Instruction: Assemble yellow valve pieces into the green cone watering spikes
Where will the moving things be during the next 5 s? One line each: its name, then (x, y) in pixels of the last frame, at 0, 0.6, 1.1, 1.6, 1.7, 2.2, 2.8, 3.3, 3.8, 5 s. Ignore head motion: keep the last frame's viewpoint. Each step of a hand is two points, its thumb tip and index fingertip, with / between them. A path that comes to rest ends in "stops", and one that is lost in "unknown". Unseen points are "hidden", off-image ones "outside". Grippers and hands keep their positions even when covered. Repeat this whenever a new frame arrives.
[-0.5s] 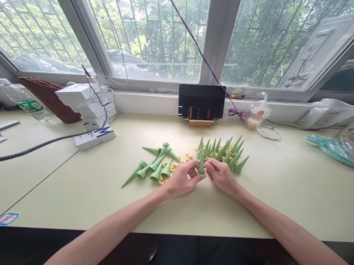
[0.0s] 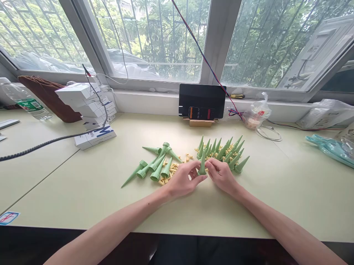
green cone watering spike: (202, 166) (199, 164) (198, 163) (199, 162) (200, 162) (200, 161) (202, 162) (199, 161) (197, 160) (202, 164)
left hand: (207, 177)/(203, 173) (203, 165)/(198, 162) (202, 164)/(197, 161) (205, 168)/(199, 162) (205, 169)/(200, 162) (204, 172)/(201, 162) (201, 172)/(203, 163) (204, 171)/(201, 163) (201, 164)/(198, 162) (206, 175)/(204, 166)
right hand: (206, 163)/(208, 172) (205, 165)/(203, 164) (206, 166)/(202, 164) (206, 166)/(206, 173) (206, 165)/(208, 174) (206, 165)/(212, 175) (205, 164)/(208, 175) (205, 163)/(210, 174) (203, 166)/(202, 166) (207, 164)/(214, 174)

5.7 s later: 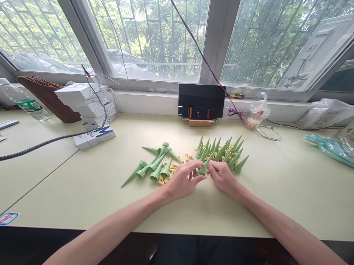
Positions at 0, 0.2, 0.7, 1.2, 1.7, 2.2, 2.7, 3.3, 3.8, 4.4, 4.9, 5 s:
green cone watering spike: (205, 167) (203, 164) (198, 160) (198, 161) (199, 161) (202, 160) (202, 162) (200, 161) (199, 160) (204, 163) (205, 166) (205, 167)
small yellow valve piece: (209, 170) (207, 169) (204, 164) (204, 166) (205, 167) (205, 168) (204, 169) (204, 167) (204, 167) (207, 169) stops
left hand: (206, 177)/(206, 168) (205, 175)/(204, 166) (201, 164)/(198, 162) (203, 166)/(198, 164) (203, 168)/(200, 164) (204, 170)/(204, 161) (203, 169)/(203, 163) (204, 167)/(200, 164) (204, 168)/(199, 165) (205, 173)/(204, 166) (204, 174)/(207, 166) (204, 174)/(207, 166)
right hand: (207, 163)/(213, 175) (206, 163)/(213, 174) (205, 165)/(202, 163) (206, 166)/(204, 168) (206, 166)/(209, 174) (206, 165)/(208, 176) (205, 163)/(212, 176) (206, 164)/(209, 175) (205, 167)/(208, 175) (209, 164)/(212, 176) (209, 162)/(212, 178) (209, 162)/(213, 179)

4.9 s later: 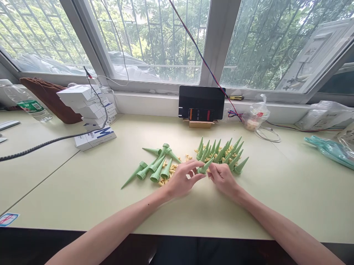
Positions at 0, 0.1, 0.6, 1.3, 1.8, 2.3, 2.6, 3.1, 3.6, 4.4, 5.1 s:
green cone watering spike: (205, 167) (206, 168) (205, 169) (198, 159) (199, 160) (200, 159) (199, 159) (202, 160) (205, 164) (200, 157) (199, 159)
small yellow valve piece: (209, 171) (208, 172) (209, 171) (204, 164) (204, 166) stops
left hand: (204, 175)/(207, 167) (205, 175)/(208, 168) (205, 178)/(207, 169) (204, 168)/(200, 165) (205, 169)/(201, 167) (204, 167)/(201, 167) (203, 166)/(201, 166) (203, 171)/(204, 161) (200, 167)/(208, 161) (201, 166)/(199, 161) (205, 169)/(199, 167)
right hand: (209, 164)/(212, 179) (209, 163)/(213, 180) (209, 161)/(214, 179) (205, 165)/(203, 164) (206, 165)/(203, 170) (205, 168)/(202, 169) (206, 167)/(202, 168) (208, 167)/(209, 174) (206, 166)/(205, 175) (205, 167)/(203, 164) (208, 168)/(205, 169)

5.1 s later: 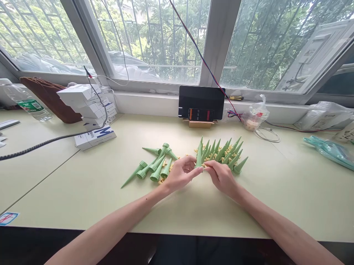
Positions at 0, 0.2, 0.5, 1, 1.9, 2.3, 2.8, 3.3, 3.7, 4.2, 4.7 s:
green cone watering spike: (199, 158) (199, 160) (201, 162) (204, 165) (205, 168) (200, 159) (199, 159) (200, 160) stops
left hand: (204, 169)/(199, 166) (204, 170)/(199, 167) (204, 172)/(200, 168) (206, 177)/(203, 167) (204, 175)/(206, 167) (203, 168)/(200, 163) (201, 164)/(199, 165) (201, 164)/(199, 166) (202, 166)/(201, 166) (203, 171)/(202, 165) (203, 171)/(203, 163)
right hand: (207, 168)/(205, 168) (208, 168)/(205, 170) (209, 166)/(207, 171) (211, 164)/(210, 173) (209, 163)/(213, 174) (206, 165)/(203, 164) (206, 167)/(203, 169) (206, 167)/(205, 168) (208, 166)/(206, 170) (209, 166)/(209, 174) (209, 165)/(211, 174)

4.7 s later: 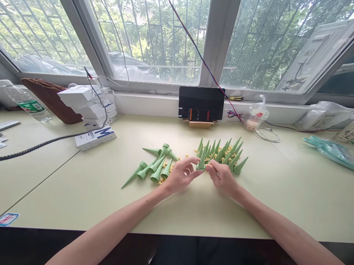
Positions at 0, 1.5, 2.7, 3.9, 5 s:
green cone watering spike: (202, 161) (201, 161) (205, 166) (207, 172) (201, 161)
left hand: (203, 171)/(203, 164) (204, 170)/(201, 166) (205, 179)/(205, 169) (204, 178)/(208, 171) (204, 172)/(201, 169)
right hand: (209, 165)/(211, 174) (209, 164)/(212, 176) (211, 163)/(212, 179) (207, 162)/(217, 181) (207, 167)/(211, 176)

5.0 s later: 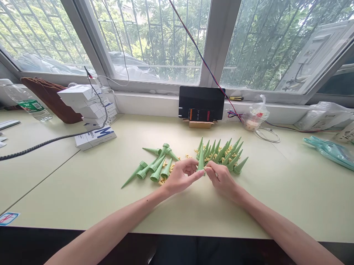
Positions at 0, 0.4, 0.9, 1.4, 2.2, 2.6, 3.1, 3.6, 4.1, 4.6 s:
green cone watering spike: (201, 161) (203, 163) (204, 166) (202, 162) (201, 162) (203, 164) (204, 168) (203, 166) stops
right hand: (207, 167)/(211, 176) (208, 165)/(211, 176) (207, 164)/(211, 179) (208, 162)/(210, 176) (208, 167)/(210, 176) (210, 164)/(215, 176) (208, 160)/(212, 177) (209, 159)/(209, 175) (206, 163)/(212, 178) (204, 164)/(213, 180)

